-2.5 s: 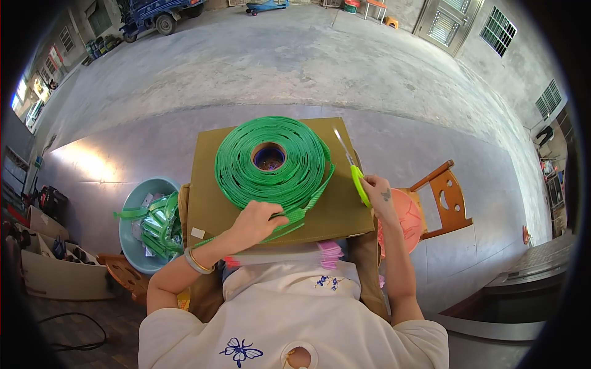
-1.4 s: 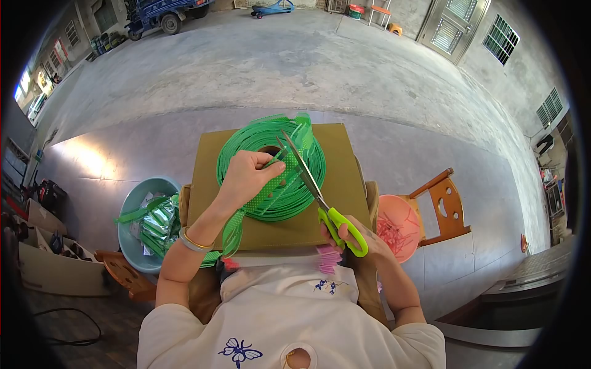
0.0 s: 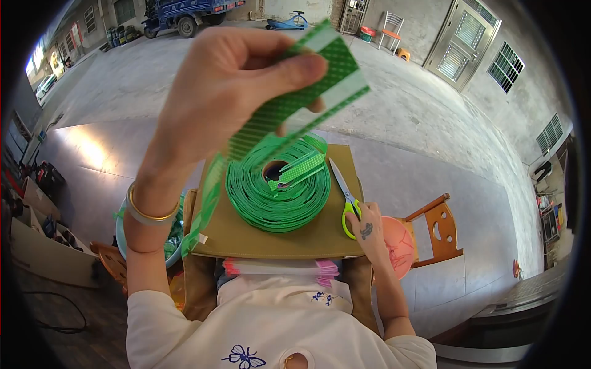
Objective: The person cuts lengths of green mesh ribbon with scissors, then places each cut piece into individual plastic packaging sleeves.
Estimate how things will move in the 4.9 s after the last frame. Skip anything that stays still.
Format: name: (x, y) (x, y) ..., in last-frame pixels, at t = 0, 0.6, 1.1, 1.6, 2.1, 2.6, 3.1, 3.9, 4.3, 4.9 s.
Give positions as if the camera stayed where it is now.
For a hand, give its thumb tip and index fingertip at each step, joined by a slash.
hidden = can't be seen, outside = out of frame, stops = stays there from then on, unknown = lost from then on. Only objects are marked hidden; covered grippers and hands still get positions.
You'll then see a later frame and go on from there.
length of green mesh ribbon: (282, 101) (314, 175) (292, 169) (285, 171) (320, 152) (322, 137) (282, 131) (328, 139) (302, 139) (370, 143)
left hand: (322, 73)/(319, 79) (342, 159)/(344, 154) (320, 145)/(320, 136) (311, 141)/(308, 141) (255, 209)/(268, 201) (216, 146)/(224, 143) (307, 91)/(306, 91) (248, 160)/(255, 154) (326, 96)/(323, 98) (273, 218)/(285, 209)
right hand: (351, 212)/(360, 200) (406, 114)/(396, 113) (305, 162)/(299, 168) (305, 164)/(268, 149) (373, 115)/(362, 108) (373, 113)/(356, 105) (322, 100)/(265, 99) (370, 111)/(356, 103) (352, 106)/(287, 106) (399, 110)/(396, 102)

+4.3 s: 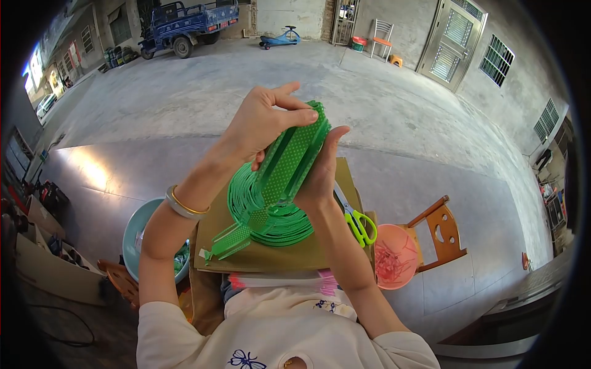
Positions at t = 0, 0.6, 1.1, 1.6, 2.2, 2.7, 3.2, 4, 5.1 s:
length of green mesh ribbon: (292, 157) (357, 156) (326, 180) (291, 221) (291, 227) (286, 234) (282, 224) (291, 231) (301, 207)
left hand: (311, 115)/(310, 117) (270, 232)/(282, 223) (260, 228)/(262, 214) (291, 189)/(292, 186) (285, 201)/(276, 200) (270, 218)/(276, 199) (285, 212)/(284, 205) (276, 214)/(294, 193) (273, 181)/(278, 167)
right hand: (336, 122)/(276, 128) (384, 120)/(381, 113) (345, 152)/(339, 147) (312, 181)/(272, 188) (278, 232)/(267, 229) (272, 240)/(267, 246) (296, 229)/(296, 217) (287, 238)/(277, 239) (299, 206)/(283, 206)

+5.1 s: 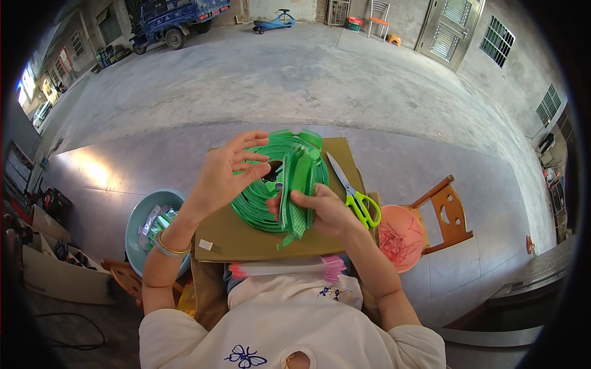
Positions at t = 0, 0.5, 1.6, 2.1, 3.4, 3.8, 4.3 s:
length of green mesh ribbon: (297, 191) (312, 183) (331, 164) (332, 163) (314, 180) (315, 196) (326, 158)
clear plastic packaging sleeve: hidden hidden hidden hidden (286, 267) (273, 180) (286, 170)
left hand: (266, 165)/(270, 150) (285, 220)/(300, 217) (296, 191)/(294, 188) (298, 199)/(299, 189) (299, 267)/(297, 265) (263, 171)/(268, 172) (263, 199)/(276, 176)
right hand: (296, 191)/(279, 191) (321, 167)/(295, 165) (325, 158)/(314, 153) (318, 165)/(305, 158) (313, 179)/(305, 194) (313, 194)/(301, 205) (325, 147)/(310, 154)

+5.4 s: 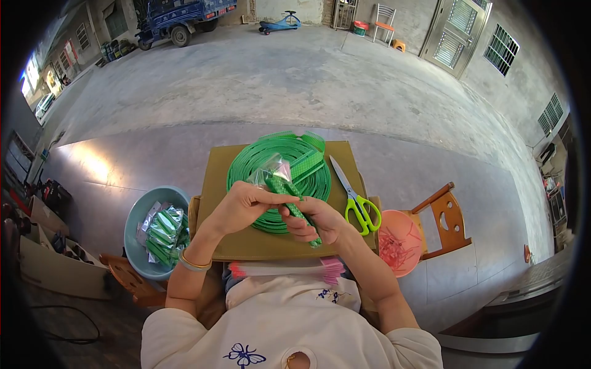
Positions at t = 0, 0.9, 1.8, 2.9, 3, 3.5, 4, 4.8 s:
length of green mesh ribbon: (291, 205) (288, 183) (279, 186) (266, 184) (265, 183) (275, 185) (273, 191) (275, 191)
clear plastic packaging sleeve: (274, 177) (270, 144) (267, 174) (263, 180) (263, 180) (275, 185) (274, 193) (276, 193)
left hand: (270, 204)/(294, 194) (269, 193)/(286, 188) (273, 200)/(284, 188) (280, 218)/(269, 192) (280, 219)/(269, 193) (277, 220)/(265, 192) (273, 230)/(255, 201) (258, 226)/(264, 204)
right hand: (290, 198)/(286, 212) (288, 195)/(281, 205) (296, 211)/(296, 197) (288, 224)/(290, 217) (288, 225)/(291, 219) (342, 201)/(346, 198) (384, 264)/(384, 263) (399, 243)/(400, 244)

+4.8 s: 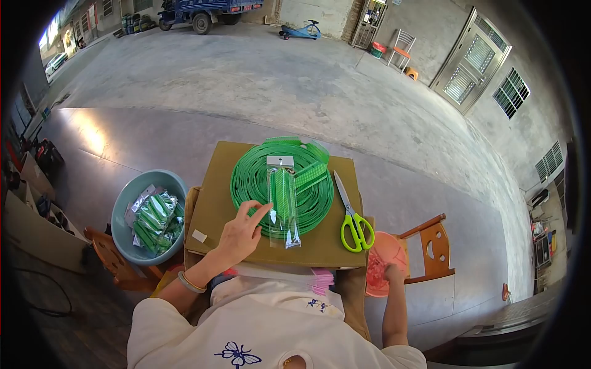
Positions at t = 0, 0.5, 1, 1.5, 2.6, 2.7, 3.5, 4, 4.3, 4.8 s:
length of green mesh ribbon: (283, 196) (290, 202) (289, 204) (291, 206) (287, 207) (287, 207) (298, 202) (236, 171) (151, 206) (165, 210)
clear plastic packaging sleeve: (283, 198) (291, 201) (288, 203) (291, 202) (287, 201) (287, 200) (300, 193) (234, 164) (150, 203) (163, 207)
left hand: (259, 228)/(270, 207) (279, 228)/(287, 220) (282, 237)/(288, 230) (278, 235)/(277, 232) (271, 233)/(269, 236) (272, 232)/(270, 236) (273, 224)/(271, 220) (232, 200)/(237, 202) (147, 218)/(142, 220) (294, 178)/(286, 162)
right hand: (386, 264)/(386, 266) (358, 228)/(359, 218) (301, 238)/(304, 233) (300, 235)/(303, 234) (295, 235)/(297, 233) (294, 237)/(293, 230) (301, 228)/(316, 230) (319, 219)/(324, 220) (355, 213)/(357, 210) (346, 224)/(349, 220)

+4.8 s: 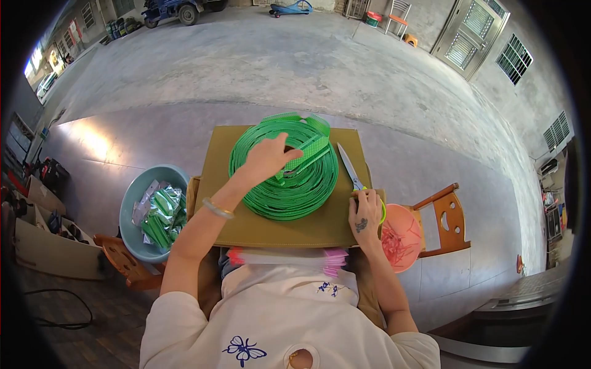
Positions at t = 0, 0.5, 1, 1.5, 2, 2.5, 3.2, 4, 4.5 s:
scissors with lime-green handles: (357, 186) (357, 186) (357, 186) (357, 186) (357, 186) (357, 186) (390, 183) (336, 228) (307, 223)
left hand: (293, 156)/(284, 140) (148, 104)/(134, 93) (189, 185)/(174, 160) (234, 228)/(233, 225) (234, 229)/(231, 207) (241, 232)/(234, 226) (309, 254)/(305, 233) (264, 181)/(268, 154) (266, 188)/(238, 135)
right hand: (354, 200)/(357, 195) (355, 200)/(358, 194) (359, 201)/(364, 194) (361, 201)/(369, 194) (360, 202)/(369, 194) (360, 203)/(372, 196) (385, 194)/(381, 197) (372, 254)/(338, 259) (324, 247)/(317, 250)

